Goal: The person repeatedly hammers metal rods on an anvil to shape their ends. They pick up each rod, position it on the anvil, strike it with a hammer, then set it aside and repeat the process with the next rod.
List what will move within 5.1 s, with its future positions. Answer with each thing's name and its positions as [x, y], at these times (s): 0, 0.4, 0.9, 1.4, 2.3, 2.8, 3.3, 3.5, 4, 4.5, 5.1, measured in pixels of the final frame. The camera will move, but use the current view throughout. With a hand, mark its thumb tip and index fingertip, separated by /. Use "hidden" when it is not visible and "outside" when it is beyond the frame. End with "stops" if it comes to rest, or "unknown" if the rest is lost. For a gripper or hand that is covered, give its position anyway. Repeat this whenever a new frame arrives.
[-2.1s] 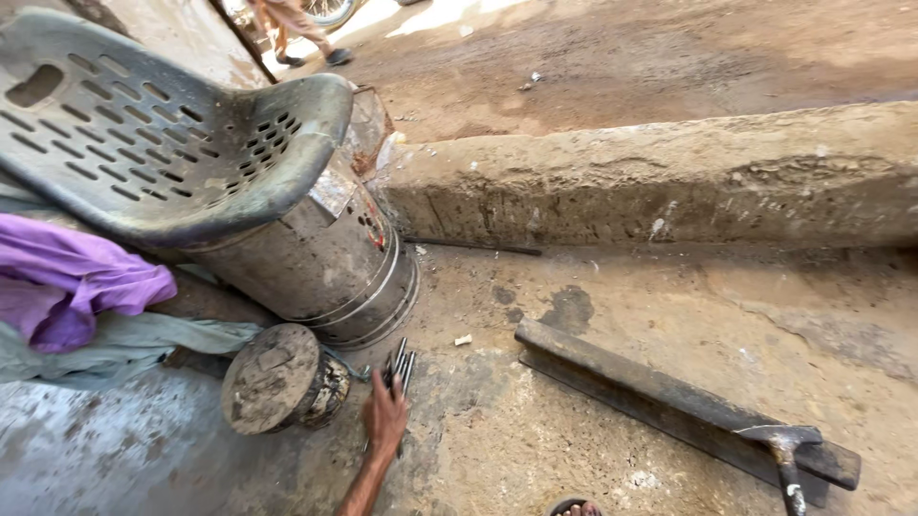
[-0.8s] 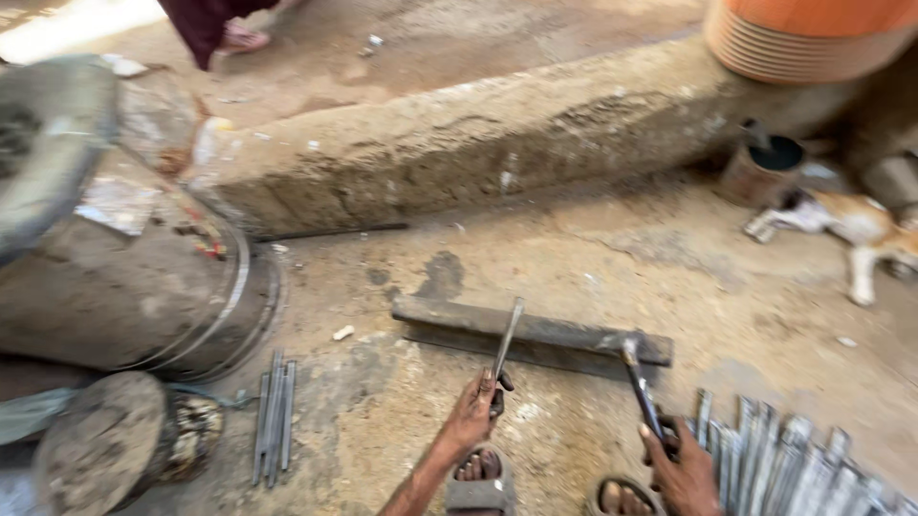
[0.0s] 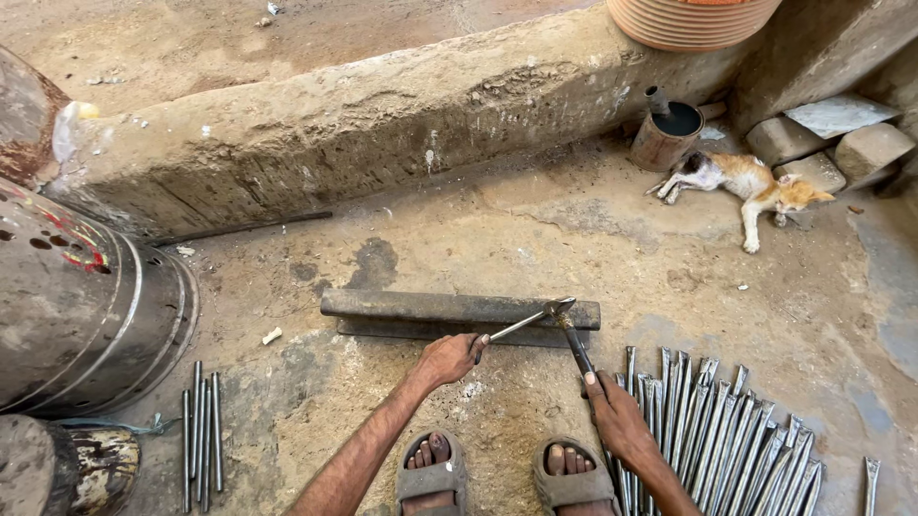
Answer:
hammer: [577, 348] [654, 274] [664, 258] [609, 301] [647, 284] [632, 290] [609, 298] [563, 344] [578, 349] [565, 349] [565, 349]
left hand: [487, 339]/[479, 352] [486, 341]/[477, 352] [487, 344]/[476, 354] [481, 350]/[472, 349] [484, 344]/[466, 348] [479, 345]/[466, 346] [480, 346]/[466, 349] [478, 344]/[463, 348] [489, 344]/[471, 347] [477, 333]/[465, 336] [475, 332]/[465, 338]
right hand: [594, 379]/[588, 392] [652, 360]/[631, 367] [654, 348]/[639, 351] [619, 357]/[616, 372] [637, 354]/[618, 364] [635, 361]/[624, 361] [614, 358]/[605, 374] [577, 369]/[584, 382] [595, 384]/[596, 399] [580, 379]/[582, 388] [585, 373]/[589, 378]

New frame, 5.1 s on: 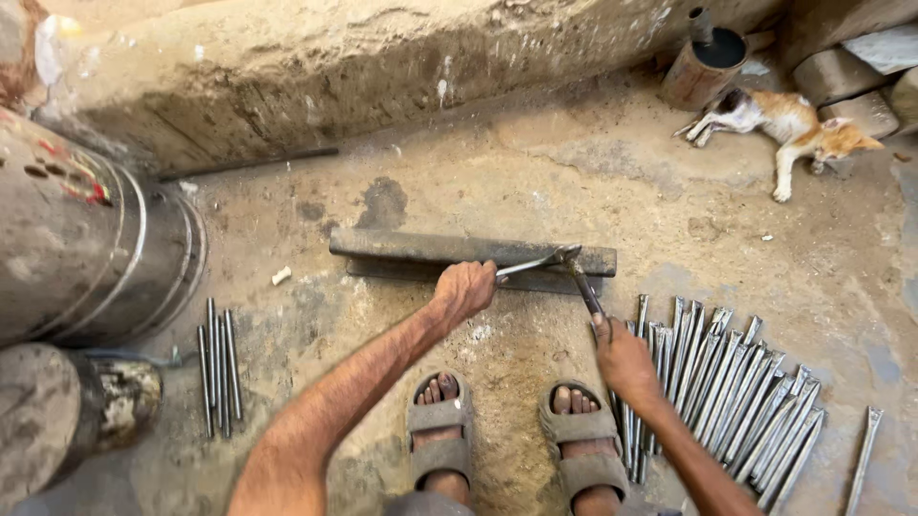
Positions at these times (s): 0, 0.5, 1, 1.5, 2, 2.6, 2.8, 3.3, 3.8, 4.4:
hammer: [585, 290] [579, 281] [587, 289] [582, 291] [595, 289] [606, 285] [598, 266] [578, 283] [575, 287] [587, 281]
steel rod: [515, 268] [513, 270] [513, 273] [493, 325] [515, 274] [515, 272] [513, 273] [509, 275] [485, 343] [516, 276]
left hand: [492, 272]/[481, 278] [491, 273]/[481, 272] [491, 281]/[485, 282] [489, 333]/[482, 337] [502, 286]/[482, 292] [490, 282]/[476, 287] [488, 279]/[478, 284] [488, 287]/[481, 282] [485, 352]/[489, 353] [504, 287]/[484, 293]
right hand: [604, 315]/[606, 320] [593, 307]/[596, 319] [597, 319]/[601, 328] [593, 321]/[596, 331] [608, 325]/[605, 331] [613, 320]/[610, 334] [621, 307]/[617, 325] [594, 310]/[597, 329] [587, 316]/[587, 330] [602, 318]/[612, 313]

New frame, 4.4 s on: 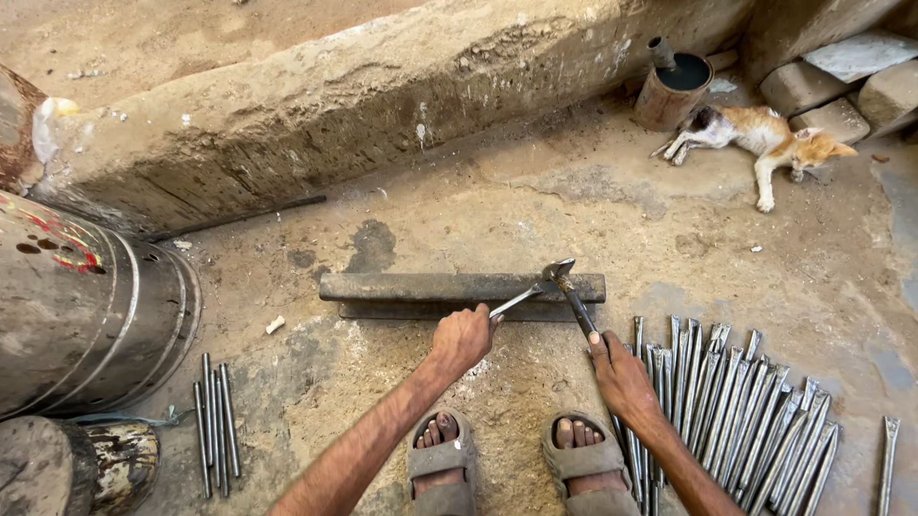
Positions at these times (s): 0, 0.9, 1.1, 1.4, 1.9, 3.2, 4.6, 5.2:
hammer: [577, 305] [568, 308] [573, 314] [568, 315] [598, 324] [642, 275] [600, 293] [609, 319]
steel rod: [506, 305] [503, 308] [510, 320] [485, 379] [512, 307] [522, 306] stops
left hand: [495, 318]/[477, 324] [491, 317]/[480, 321] [491, 334]/[480, 340] [482, 385]/[478, 394] [497, 332]/[489, 336] [509, 323]/[493, 330] [509, 323]/[493, 330] [504, 321]/[487, 326]
right hand: [594, 342]/[605, 334] [584, 336]/[591, 349] [589, 344]/[593, 354] [587, 350]/[591, 350] [613, 358]/[614, 361] [653, 333]/[636, 347] [622, 344]/[626, 341] [629, 359]/[626, 371]

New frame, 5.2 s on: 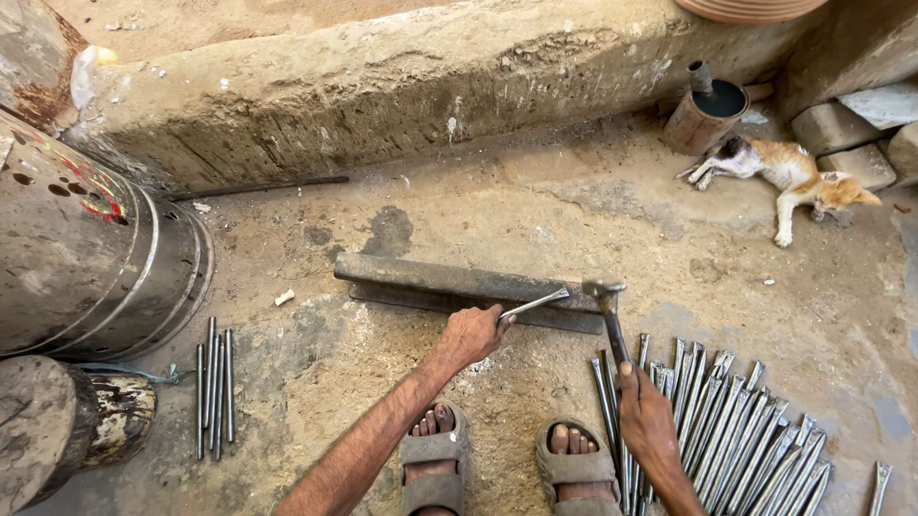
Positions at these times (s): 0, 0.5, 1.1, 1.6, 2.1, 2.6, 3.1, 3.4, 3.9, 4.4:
hammer: [614, 330] [607, 304] [622, 305] [606, 318] [613, 312] [619, 342] [540, 337] [500, 366] [499, 376] [528, 383]
steel rod: [529, 305] [528, 307] [528, 309] [529, 308] [528, 309] [519, 301] [523, 320] [637, 381] hidden hidden
left hand: [512, 319]/[494, 322] [512, 319]/[493, 324] [512, 319]/[491, 327] [512, 321]/[491, 328] [513, 322]/[492, 330] [503, 330]/[498, 353] [506, 355]/[509, 380] [627, 421]/[619, 408] [344, 384]/[346, 361] [246, 408]/[244, 399]
right hand: [630, 371]/[624, 382] [627, 347]/[620, 360] [625, 354]/[618, 358] [621, 362]/[623, 364] [622, 356]/[619, 355] [631, 385]/[626, 398] [540, 378]/[558, 369] [542, 378]/[560, 373] [500, 406]/[511, 399] [534, 420]/[544, 424]

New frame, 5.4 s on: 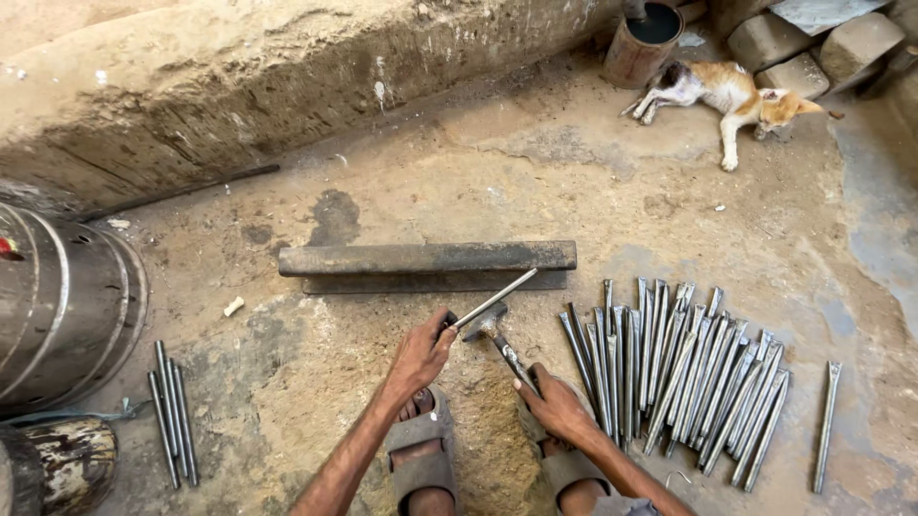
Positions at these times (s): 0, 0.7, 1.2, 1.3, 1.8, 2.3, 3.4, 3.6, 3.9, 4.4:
hammer: [506, 351] [504, 344] [507, 349] [508, 349] [507, 348] [507, 348] [551, 262] [630, 205] [572, 260] [557, 264]
steel rod: [489, 302] [461, 290] [502, 305] [514, 305] [441, 212] [482, 273] [480, 272] [481, 274] [479, 275] [475, 277]
left hand: [452, 329]/[453, 327] [489, 312]/[493, 296] [499, 310]/[526, 291] [509, 301]/[534, 277] [457, 232]/[471, 228] [462, 300]/[460, 282] [459, 289]/[444, 300] stops
right hand: [518, 385]/[530, 382] [521, 378]/[530, 381] [523, 379]/[530, 376] [522, 379]/[532, 375] [522, 380]/[533, 378] [520, 385]/[534, 376] [571, 297]/[576, 313] [626, 291]/[612, 297] [583, 285]/[589, 295] [571, 293]/[578, 308]

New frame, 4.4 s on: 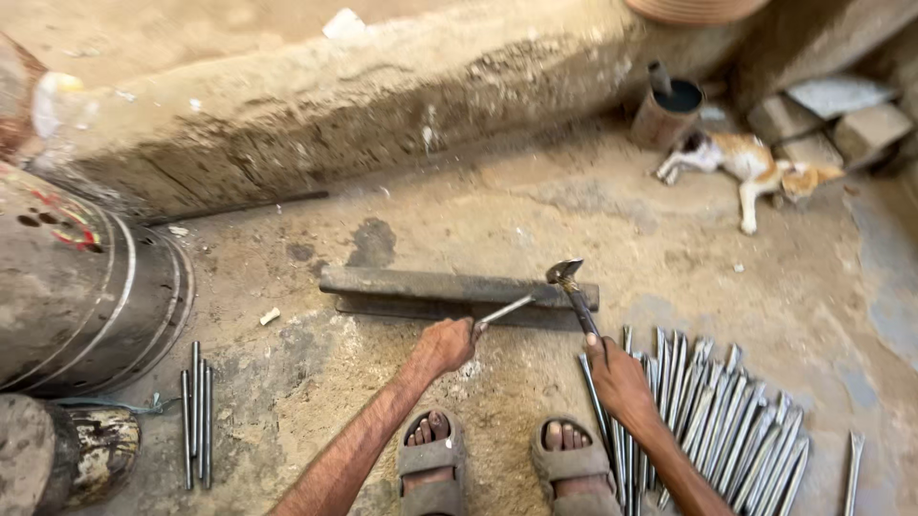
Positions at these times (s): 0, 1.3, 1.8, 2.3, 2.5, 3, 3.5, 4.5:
hammer: [579, 307] hidden hidden hidden [571, 318] [570, 327] [633, 310] [579, 323]
left hand: [482, 327]/[467, 337] [481, 311]/[461, 311] [472, 315]/[465, 311] [476, 313]/[465, 313] [475, 326]/[465, 327] [475, 324]/[460, 325] [473, 330]/[460, 335] [471, 322]/[462, 324]

